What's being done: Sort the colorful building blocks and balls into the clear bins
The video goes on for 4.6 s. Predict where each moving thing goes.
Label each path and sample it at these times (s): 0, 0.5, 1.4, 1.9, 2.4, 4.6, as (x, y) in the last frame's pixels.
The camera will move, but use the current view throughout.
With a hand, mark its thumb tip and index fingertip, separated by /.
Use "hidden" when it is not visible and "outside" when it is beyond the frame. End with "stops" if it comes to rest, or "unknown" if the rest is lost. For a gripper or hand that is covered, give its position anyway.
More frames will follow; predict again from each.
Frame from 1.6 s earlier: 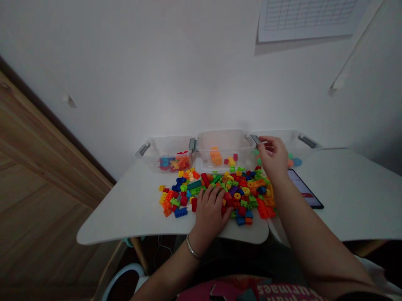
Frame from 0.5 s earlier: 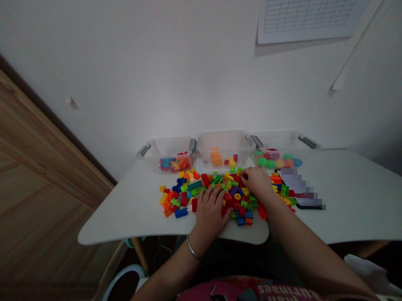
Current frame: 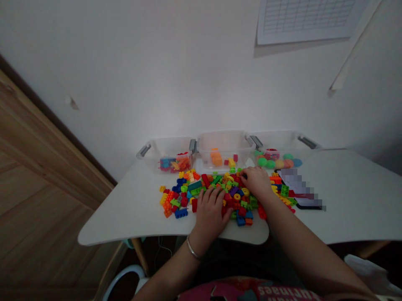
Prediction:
small yellow block: hidden (242, 174) (245, 144) (241, 165) stops
right hand: (242, 176)/(242, 177) (243, 174)/(243, 175) (248, 143)/(247, 145) (247, 146)/(247, 146) (264, 162)/(263, 161) unknown

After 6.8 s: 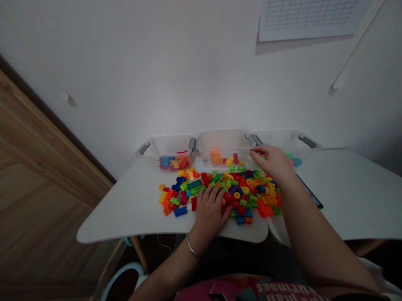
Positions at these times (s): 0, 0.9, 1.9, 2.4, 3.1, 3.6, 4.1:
small green block: hidden (260, 167) (248, 143) (246, 144) (241, 162) stops
right hand: (252, 153)/(250, 151) (256, 167)/(257, 166) (246, 146)/(244, 143) (244, 148)/(244, 139) (235, 175)/(231, 173) (242, 177)/(238, 174) (244, 178)/(241, 174)

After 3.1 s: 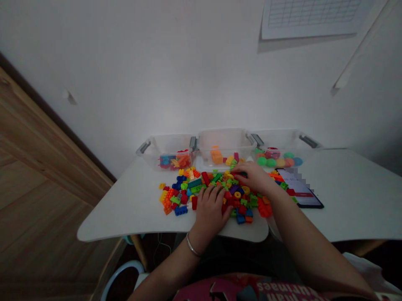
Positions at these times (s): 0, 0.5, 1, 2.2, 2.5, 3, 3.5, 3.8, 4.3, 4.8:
red block: hidden (244, 175) (244, 175) (249, 142) (247, 143) (241, 161) (241, 161) (241, 161) hidden hidden
red block: hidden hidden hidden hidden hidden (238, 173) (239, 173) (240, 173) (242, 162) (252, 140)
right hand: (236, 175)/(232, 172) (242, 177)/(239, 174) (245, 177)/(241, 173) (249, 145)/(251, 141) (248, 145)/(249, 142) (249, 149)/(248, 145) (238, 176)/(237, 172) (237, 176)/(238, 173) (244, 165)/(245, 162) (253, 143)/(255, 140)

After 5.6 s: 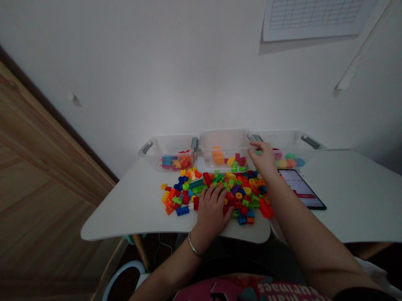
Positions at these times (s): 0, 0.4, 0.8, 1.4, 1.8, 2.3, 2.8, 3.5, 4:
lime green block: hidden hidden (241, 181) (242, 181) (262, 158) (251, 137) (240, 161) stops
right hand: (249, 149)/(250, 144) (256, 161)/(255, 158) (243, 180)/(243, 178) (242, 181)/(243, 181) (261, 164)/(263, 160) (250, 139)/(253, 138) (248, 145)/(250, 141) (257, 169)/(254, 165) (262, 184)/(258, 179)

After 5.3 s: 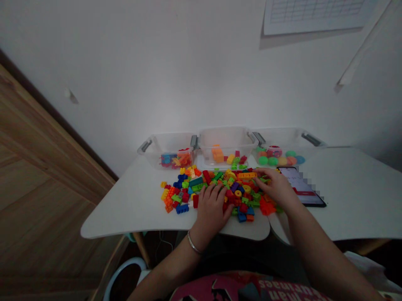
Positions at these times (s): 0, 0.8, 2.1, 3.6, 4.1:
long yellow block: (246, 176) (237, 174) (254, 172) (255, 167) (247, 135)
small white block: hidden hidden (211, 141) (208, 157) (208, 157)
left hand: (231, 204)/(228, 189) (229, 190)/(225, 178) (211, 146)/(209, 141) (236, 208)/(234, 187) (228, 204)/(226, 187)
right hand: (255, 178)/(252, 173) (244, 177)/(246, 176) (257, 179)/(261, 175) (258, 174)/(262, 169) (251, 139)/(253, 136)

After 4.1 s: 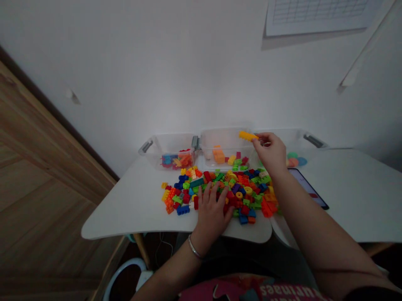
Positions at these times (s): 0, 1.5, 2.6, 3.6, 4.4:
long yellow block: (249, 136) (228, 160) stops
yellow round block: (248, 191) hidden (239, 190) (176, 146) (175, 162)
yellow ring block: (239, 195) (239, 195) (239, 195) (239, 195) (253, 187)
right hand: (253, 140)/(255, 137) (234, 176)/(233, 176) (245, 194)/(240, 192) (251, 192)/(248, 187) (251, 189)/(253, 181)

